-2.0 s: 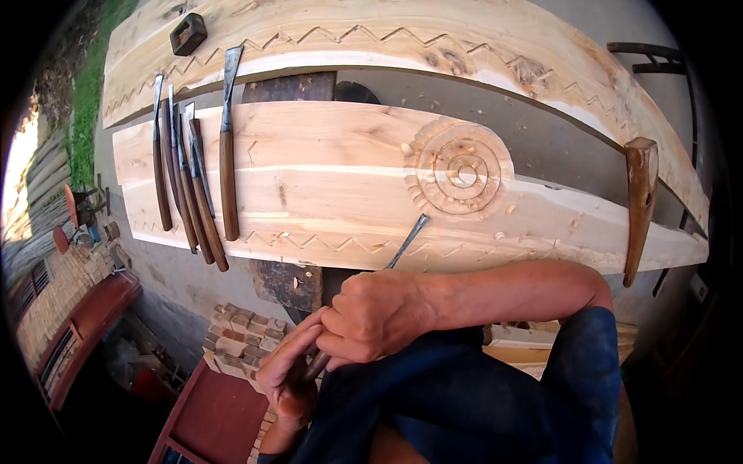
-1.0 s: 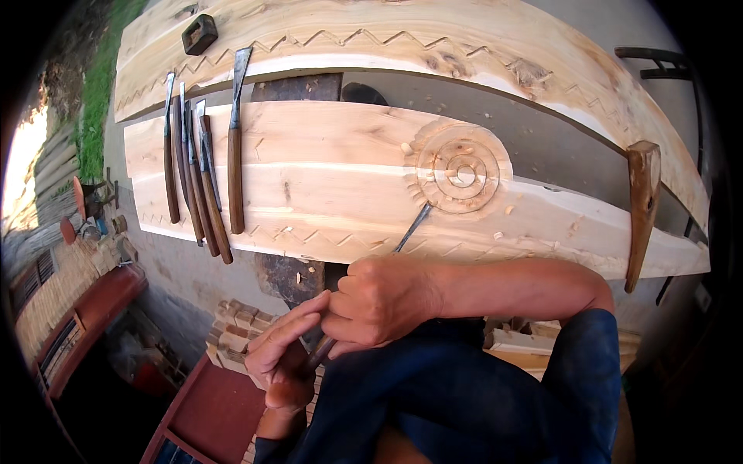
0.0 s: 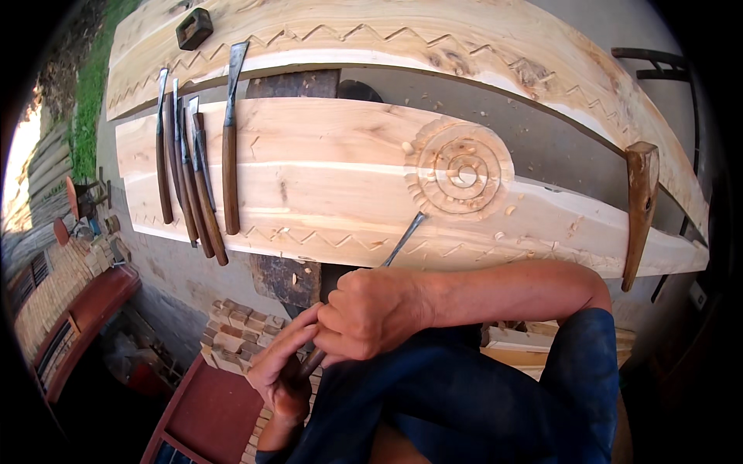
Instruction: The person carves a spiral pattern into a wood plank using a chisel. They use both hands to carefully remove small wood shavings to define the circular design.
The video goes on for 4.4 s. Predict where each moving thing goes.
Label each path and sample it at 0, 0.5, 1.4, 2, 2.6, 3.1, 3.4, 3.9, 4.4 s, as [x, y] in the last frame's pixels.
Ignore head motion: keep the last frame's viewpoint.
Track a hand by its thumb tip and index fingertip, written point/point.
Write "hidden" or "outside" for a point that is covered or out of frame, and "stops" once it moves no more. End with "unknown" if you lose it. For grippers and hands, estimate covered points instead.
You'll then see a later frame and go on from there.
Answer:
narrow wood-handled carving chisel: [362, 295] [360, 289] [359, 291] [353, 285] [355, 292] [350, 271] [373, 304] [381, 305] [382, 302]
left hand: [273, 413]/[312, 326] [286, 406]/[305, 317] [301, 400]/[310, 319] [327, 393]/[303, 305] [280, 385]/[305, 313] [271, 362]/[295, 291] [305, 392]/[319, 323] [328, 413]/[332, 323] [332, 410]/[334, 322]
right hand: [331, 357]/[351, 328] [330, 348]/[343, 320] [329, 338]/[347, 320] [315, 337]/[340, 313] [317, 332]/[345, 316] [314, 321]/[334, 300] [339, 349]/[356, 331] [354, 374]/[365, 335] [356, 372]/[365, 332]

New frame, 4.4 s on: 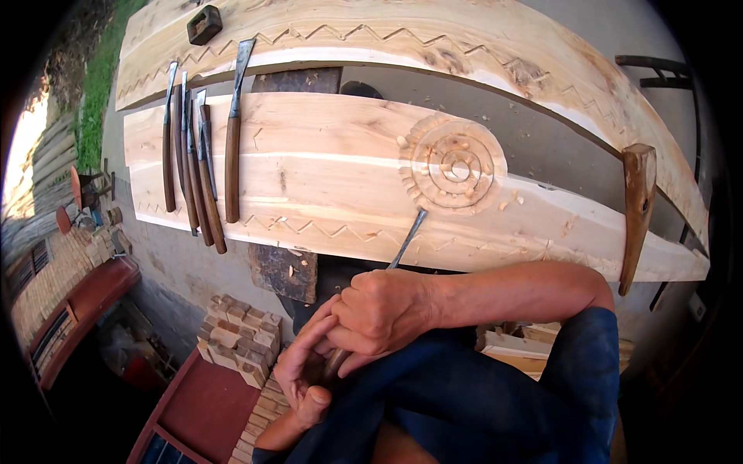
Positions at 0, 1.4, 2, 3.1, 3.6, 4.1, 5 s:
left hand: [320, 398]/[327, 312] [325, 401]/[336, 324] [319, 389]/[330, 316] [272, 390]/[310, 313] [290, 390]/[325, 315] [302, 387]/[331, 317] [305, 392]/[331, 326]
right hand: [347, 365]/[357, 324] [351, 366]/[356, 330] [345, 361]/[356, 322] [347, 355]/[357, 320] [345, 362]/[365, 320] [355, 359]/[374, 319] [355, 364]/[370, 327]

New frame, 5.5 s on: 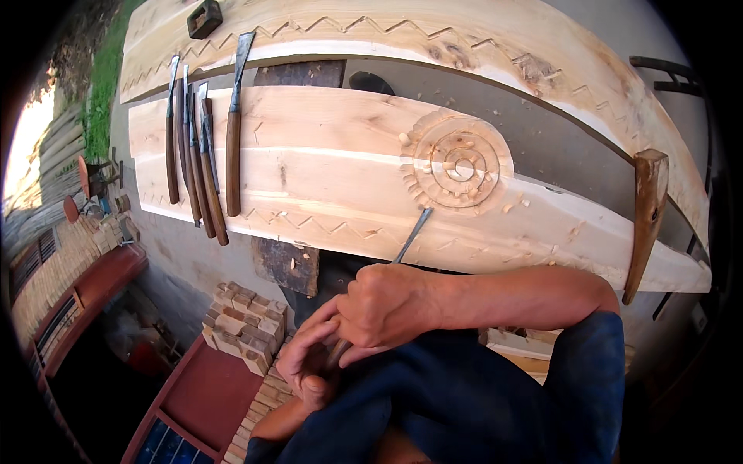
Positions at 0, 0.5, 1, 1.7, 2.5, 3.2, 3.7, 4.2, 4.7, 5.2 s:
narrow wood-handled carving chisel: [378, 290] [379, 295] [372, 292] [362, 286] [358, 277] [366, 291] [358, 285] [370, 283] [378, 301] [380, 293]
left hand: [309, 383]/[330, 316] [311, 395]/[332, 320] [313, 396]/[327, 323] [304, 377]/[315, 306] [237, 388]/[267, 287] [269, 404]/[317, 311] [267, 399]/[305, 305] [290, 383]/[315, 298] [313, 400]/[324, 309] unknown
right hand: [352, 354]/[369, 319] [348, 359]/[369, 321] [346, 357]/[362, 320] [327, 344]/[348, 310] [321, 330]/[343, 300] [331, 348]/[352, 316] [321, 352]/[338, 312] [326, 343]/[350, 310] [346, 369]/[365, 329] [351, 364]/[365, 322]

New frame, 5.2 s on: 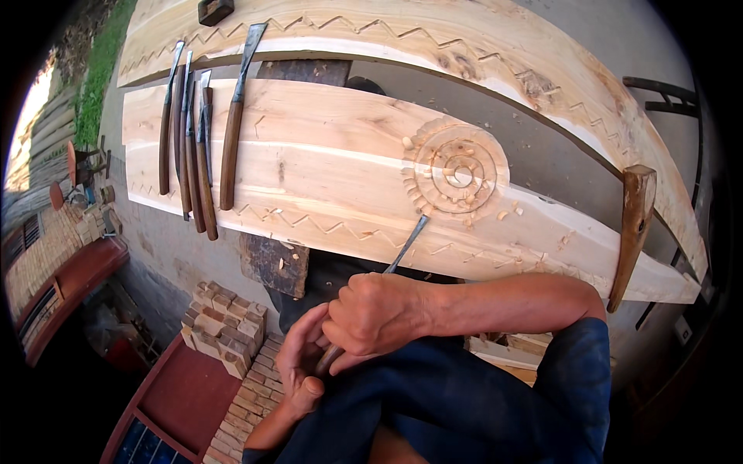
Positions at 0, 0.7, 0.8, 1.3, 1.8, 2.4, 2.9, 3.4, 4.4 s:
narrow wood-handled carving chisel: [371, 295] [377, 291] [377, 294] [376, 296] [376, 300] [367, 295] [360, 275] [556, 248] [588, 281]
right hand: [341, 366]/[356, 323] [352, 366]/[366, 321] [350, 369]/[365, 325] [348, 369]/[365, 324] [336, 361]/[367, 333] [331, 365]/[359, 328] [318, 330]/[346, 307] [535, 236]/[561, 240] [576, 234]/[574, 260]

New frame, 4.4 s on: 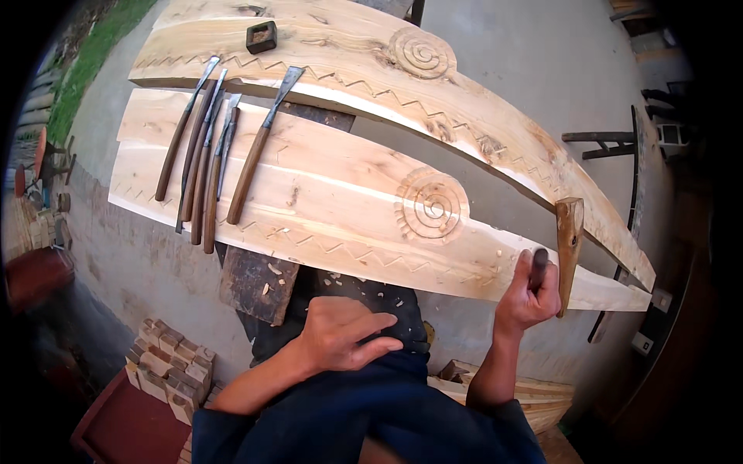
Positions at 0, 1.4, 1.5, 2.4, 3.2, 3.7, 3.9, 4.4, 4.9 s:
narrow wood-handled carving chisel: [535, 281] [388, 262] [408, 296] [401, 298] [395, 307] stops
left hand: [397, 343]/[389, 320] [382, 283]/[373, 247] [397, 283]/[396, 249] [417, 297]/[399, 284] [414, 292]/[392, 291] [413, 290]/[392, 291] [412, 292]/[391, 291] [409, 293]/[392, 291] [413, 298]/[392, 293]
right hand: [520, 248]/[522, 268] [369, 265]/[373, 239] [388, 311]/[403, 285] [348, 380]/[384, 385] [339, 382]/[365, 379] [335, 383]/[363, 383] [332, 382]/[359, 383] stops

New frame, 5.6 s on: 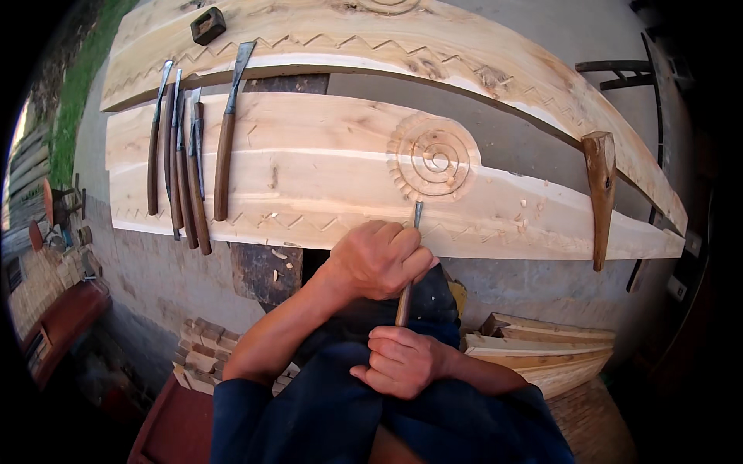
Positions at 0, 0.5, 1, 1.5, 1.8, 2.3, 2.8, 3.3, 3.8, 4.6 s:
left hand: [427, 259]/[402, 262] [428, 259]/[402, 261] [433, 265]/[403, 264] [430, 260]/[401, 263] [428, 260]/[399, 263] [429, 255]/[402, 259] [439, 271]/[406, 262] unknown
right hand: [355, 367]/[375, 364] [350, 364]/[373, 361] [355, 366]/[374, 365] [353, 363]/[369, 363] [349, 364]/[370, 364] [352, 362]/[370, 360] [362, 368]/[389, 366] [371, 364]/[387, 365] [375, 362]/[392, 364] [370, 368]/[389, 367]

